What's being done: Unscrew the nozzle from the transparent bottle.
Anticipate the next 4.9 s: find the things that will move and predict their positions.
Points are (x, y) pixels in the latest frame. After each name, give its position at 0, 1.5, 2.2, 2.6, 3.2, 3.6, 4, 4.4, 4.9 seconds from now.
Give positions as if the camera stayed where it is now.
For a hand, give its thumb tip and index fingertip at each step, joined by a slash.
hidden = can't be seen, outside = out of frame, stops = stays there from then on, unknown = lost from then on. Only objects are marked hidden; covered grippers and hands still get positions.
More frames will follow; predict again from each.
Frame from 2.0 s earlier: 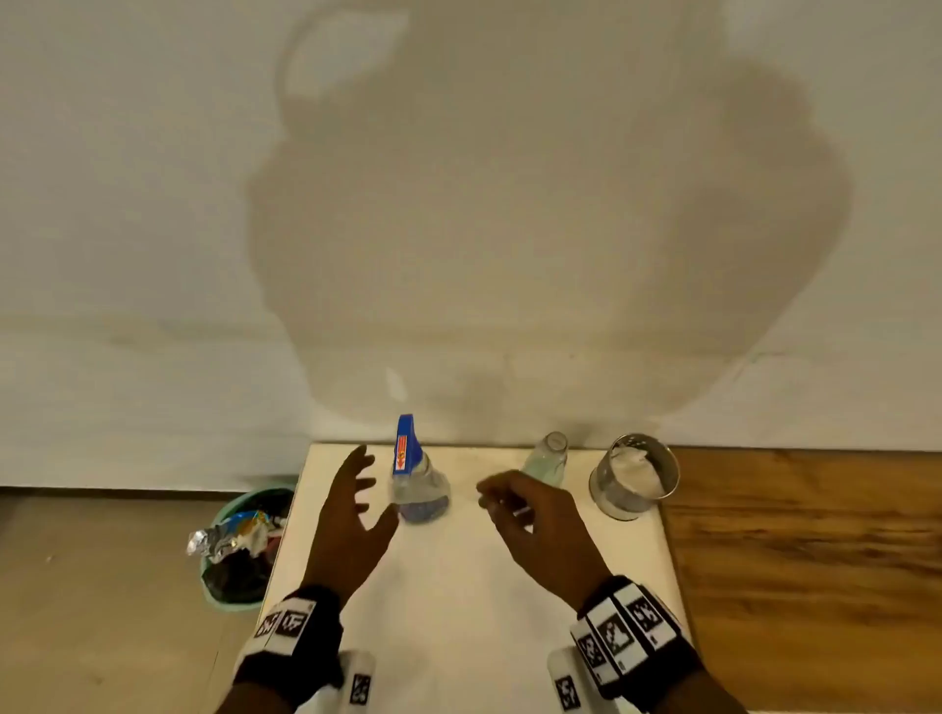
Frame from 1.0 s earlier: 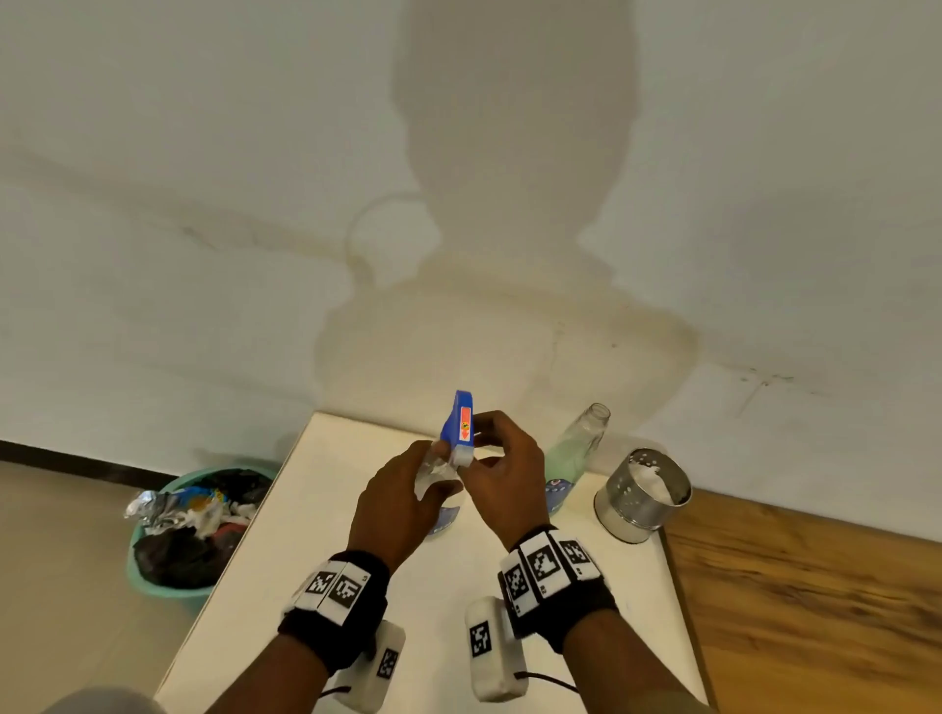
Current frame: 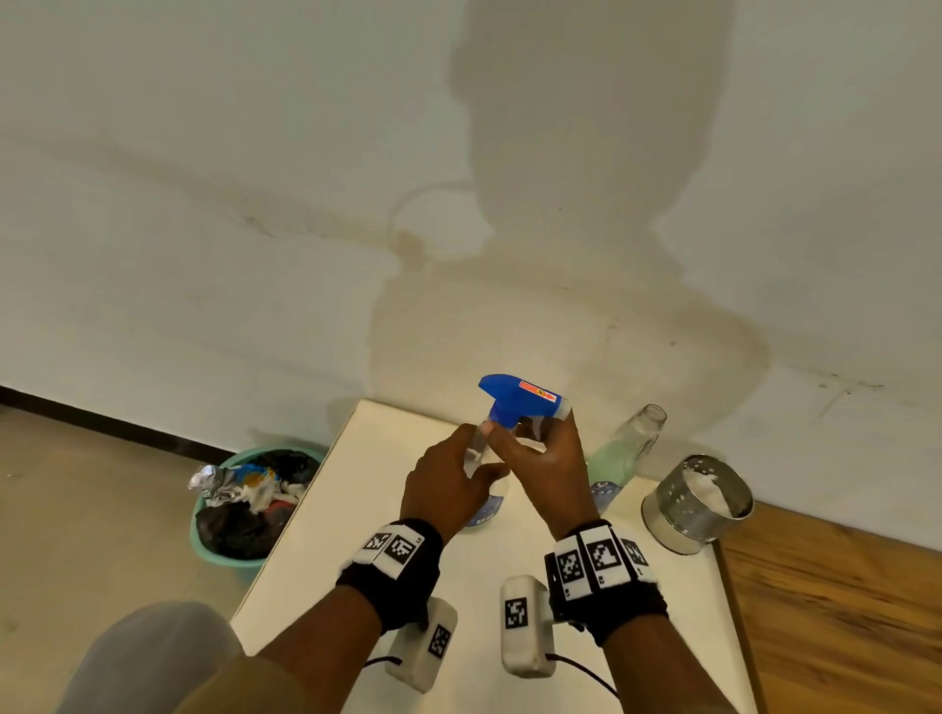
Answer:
blue spray nozzle: (520, 399) (510, 396) (513, 400) (515, 401) (511, 397) (517, 383) (512, 375) (538, 344) (703, 217)
left hand: (503, 457)/(485, 435) (511, 460)/(487, 436) (509, 459)/(485, 435) (510, 458)/(485, 435) (507, 459)/(485, 436) (510, 463)/(491, 442) (510, 462)/(484, 436) (517, 475)/(477, 412) (534, 460)/(493, 371)
right hand: (494, 426)/(519, 397) (505, 419)/(526, 393) (495, 422)/(517, 393) (529, 427)/(530, 381) (527, 358)/(526, 359) (494, 396)/(498, 384) (511, 387)/(518, 355) (541, 351)/(556, 316) (762, 209)/(792, 157)

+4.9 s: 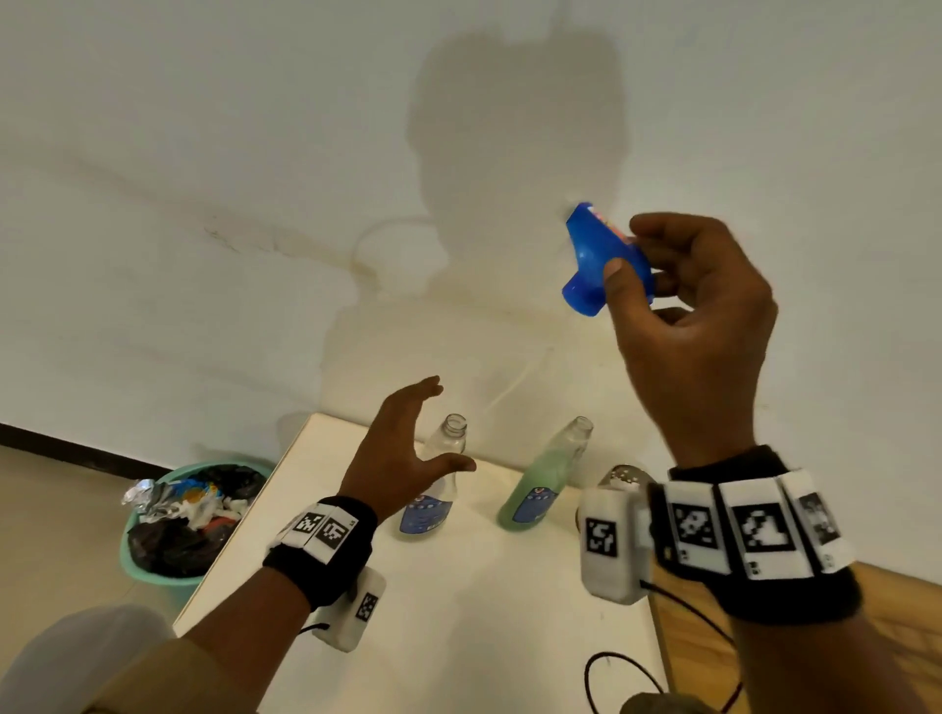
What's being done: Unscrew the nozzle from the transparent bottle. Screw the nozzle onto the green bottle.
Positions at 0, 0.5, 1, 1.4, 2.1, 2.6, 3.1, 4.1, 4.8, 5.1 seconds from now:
blue spray nozzle: (603, 259) (785, 242) (741, 281) (618, 360) (592, 412) (609, 449) (598, 440) (600, 441) (594, 435) (588, 431)
green liquid bottle: (542, 480) (542, 480) (563, 461) (562, 468) (559, 474) (566, 507) (555, 508) (555, 500) (558, 490) (558, 489)
left hand: (475, 460)/(442, 381) (574, 447)/(570, 400) (578, 459)/(553, 421) (575, 463)/(559, 442) (576, 466)/(558, 446) (586, 498)/(569, 482) (571, 484)/(559, 470) (573, 483)/(550, 457) stops
right hand: (635, 257)/(655, 221) (819, 245)/(840, 205) (768, 285)/(785, 257) (631, 372)/(638, 343) (588, 426)/(594, 408) (574, 466)/(602, 459) (577, 464)/(607, 461) (622, 436)/(597, 409) (600, 421)/(589, 398) (616, 422)/(591, 403)

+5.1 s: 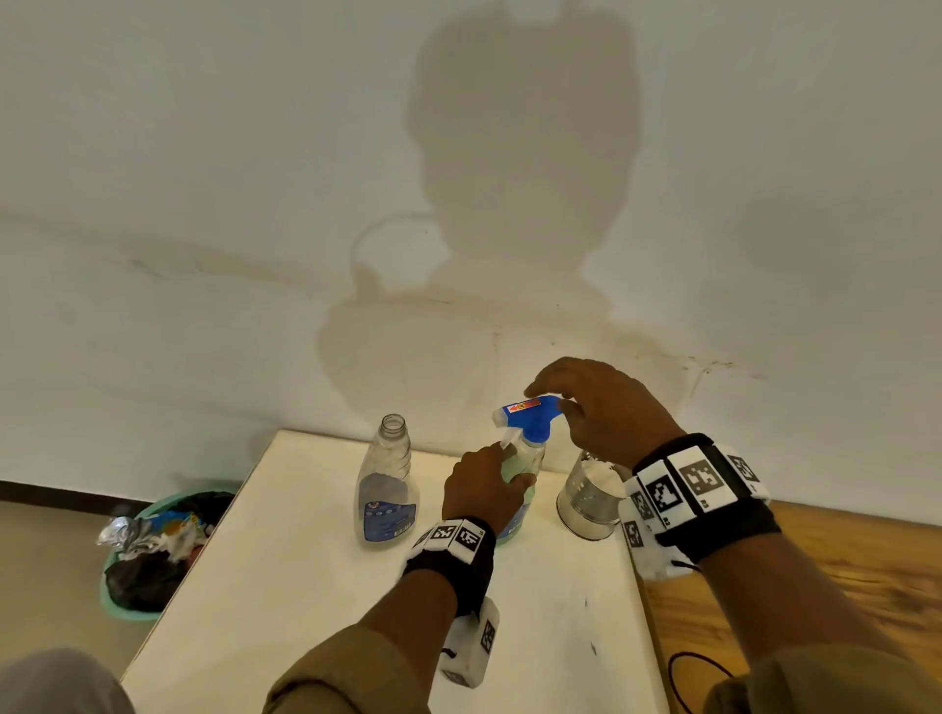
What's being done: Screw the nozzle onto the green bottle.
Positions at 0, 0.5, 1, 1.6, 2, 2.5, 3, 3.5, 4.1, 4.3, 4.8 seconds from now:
right hand: (558, 402)/(532, 386) (550, 414)/(525, 398) (541, 410)/(530, 393) (530, 401)/(527, 405) (559, 400)/(526, 399) (543, 415)/(527, 399) (523, 411)/(549, 404) (523, 401)/(550, 418) (533, 428)/(541, 410) (540, 433)/(541, 416) (518, 428)/(544, 424)

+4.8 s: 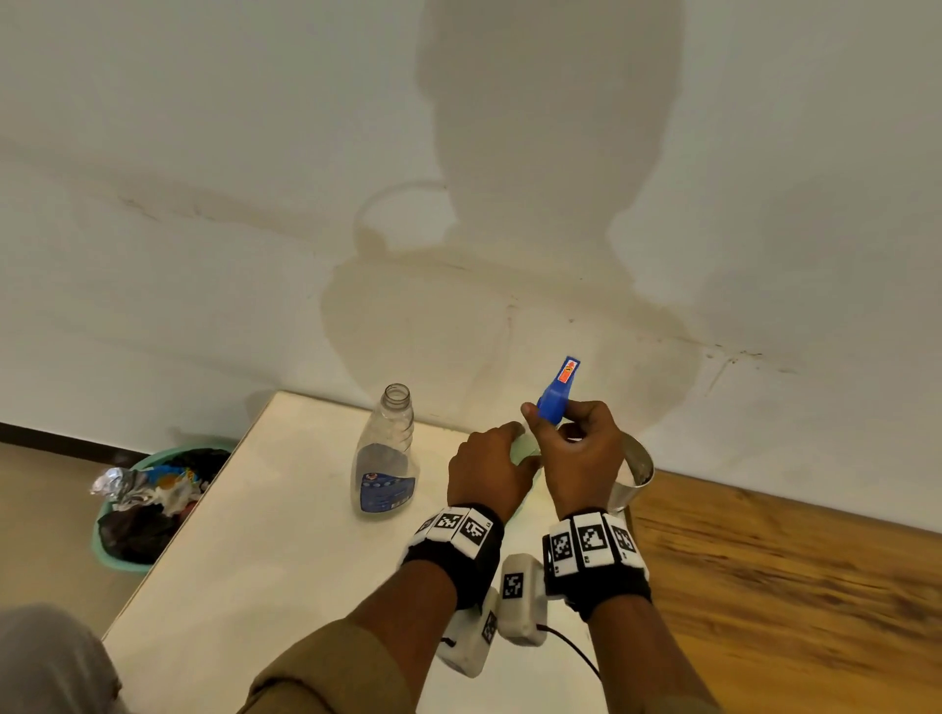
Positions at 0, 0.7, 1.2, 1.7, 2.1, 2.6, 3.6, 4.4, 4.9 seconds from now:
blue spray nozzle: (559, 392) (562, 394) (564, 394) (565, 400) (562, 400) (563, 402) (561, 403) (557, 447) (549, 480)
green liquid bottle: (525, 456) (525, 456) (527, 459) (526, 456) (522, 456) (523, 456) (528, 466) (527, 521) (532, 574)
left hand: (539, 452)/(520, 422) (542, 449)/(525, 428) (546, 453)/(523, 427) (549, 451)/(525, 427) (538, 449)/(524, 439) (540, 450)/(526, 435) (545, 453)/(527, 425) (537, 500)/(544, 467) (563, 566)/(562, 502)
right hand: (529, 407)/(557, 405) (532, 411)/(563, 413) (539, 417)/(551, 402) (538, 420)/(547, 401) (528, 418)/(555, 404) (535, 418)/(558, 402) (554, 427)/(542, 396) (545, 471)/(555, 441) (515, 506)/(555, 501)

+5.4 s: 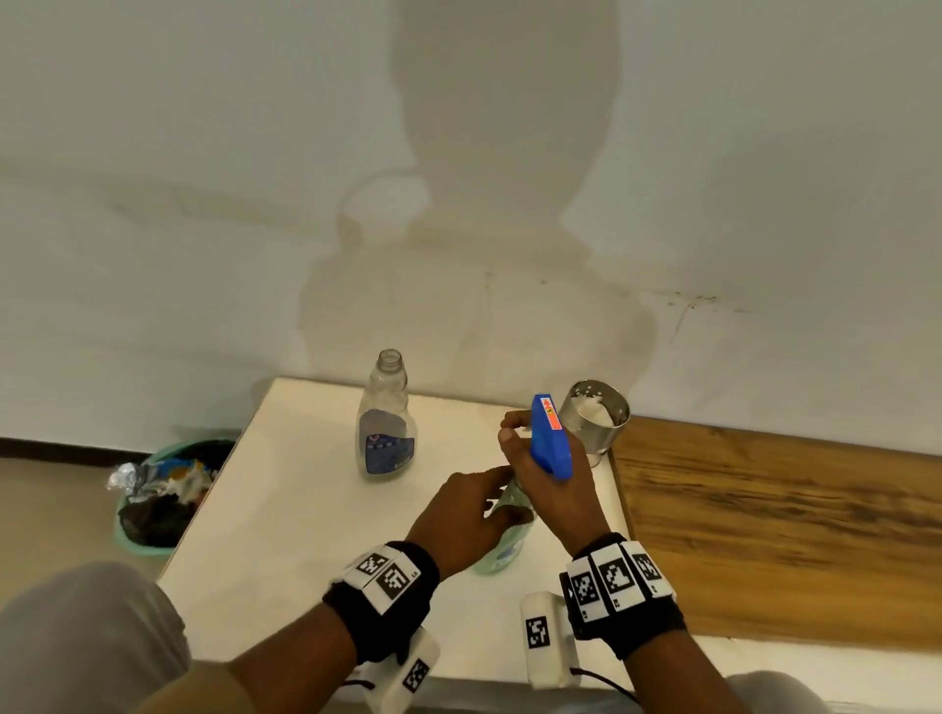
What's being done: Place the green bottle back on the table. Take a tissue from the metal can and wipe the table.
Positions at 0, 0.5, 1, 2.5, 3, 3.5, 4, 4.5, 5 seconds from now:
blue spray nozzle: (551, 436) (553, 424) (531, 483) (543, 496) (550, 510) (599, 356) (528, 311) stops
green liquid bottle: (508, 530) (530, 554) (549, 655) (569, 666) (581, 690) (556, 466) (498, 397) stops
left hand: (532, 505)/(530, 476) (453, 468)/(465, 459) (421, 443)/(428, 449) (433, 466)/(435, 460) (435, 476)/(434, 469) (434, 511)/(433, 487) (425, 522)/(425, 502) (428, 527)/(427, 505) (432, 533)/(431, 511)
right hand: (506, 430)/(512, 417) (517, 420)/(520, 438) (507, 485)/(515, 505) (511, 503)/(524, 533) (519, 517)/(531, 547) (554, 338)/(560, 367) (497, 299)/(518, 314) (517, 346)/(558, 318) (594, 406)/(595, 400)

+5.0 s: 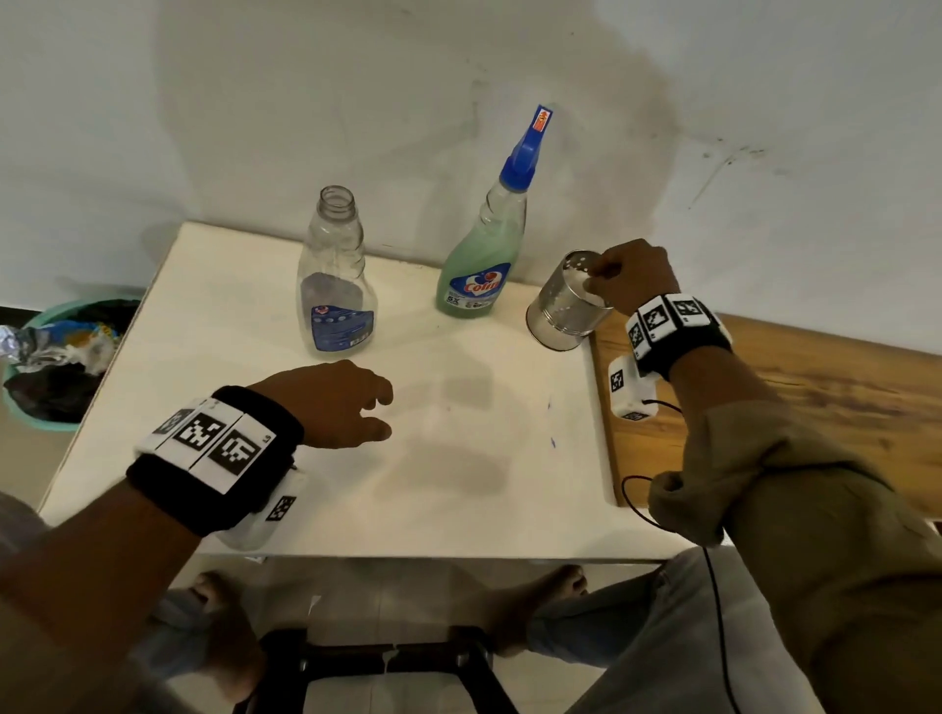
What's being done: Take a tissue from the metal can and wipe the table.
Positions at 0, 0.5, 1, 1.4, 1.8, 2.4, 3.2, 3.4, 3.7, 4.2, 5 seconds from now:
white tissue: (584, 280) (590, 273) (600, 274) (605, 274) (611, 291) (600, 287) (617, 276) (617, 275) (609, 269) (622, 266) (727, 262)
bunch of white tissues: (580, 283) (585, 278) (595, 279) (599, 279) (614, 287) (590, 284) (605, 277) (605, 276) (598, 270) (603, 269) (585, 260)
left hand: (396, 426)/(395, 398) (396, 429)/(395, 403) (398, 431)/(397, 405) (529, 369)/(531, 360) (609, 289)/(595, 277) (585, 304)/(577, 296) (587, 266)/(594, 271) (597, 263)/(595, 270) (586, 260)/(587, 266) (574, 254)/(578, 262) (557, 246)/(559, 257)
right hand: (589, 284)/(590, 275) (599, 271)/(594, 265) (626, 245)/(625, 242) (633, 261)/(642, 242) (642, 264)/(638, 254) (598, 284)/(599, 277) (616, 270)/(616, 259) (606, 272)/(606, 259) (599, 269)/(608, 255) (638, 251)/(635, 244) (784, 259)/(778, 245)

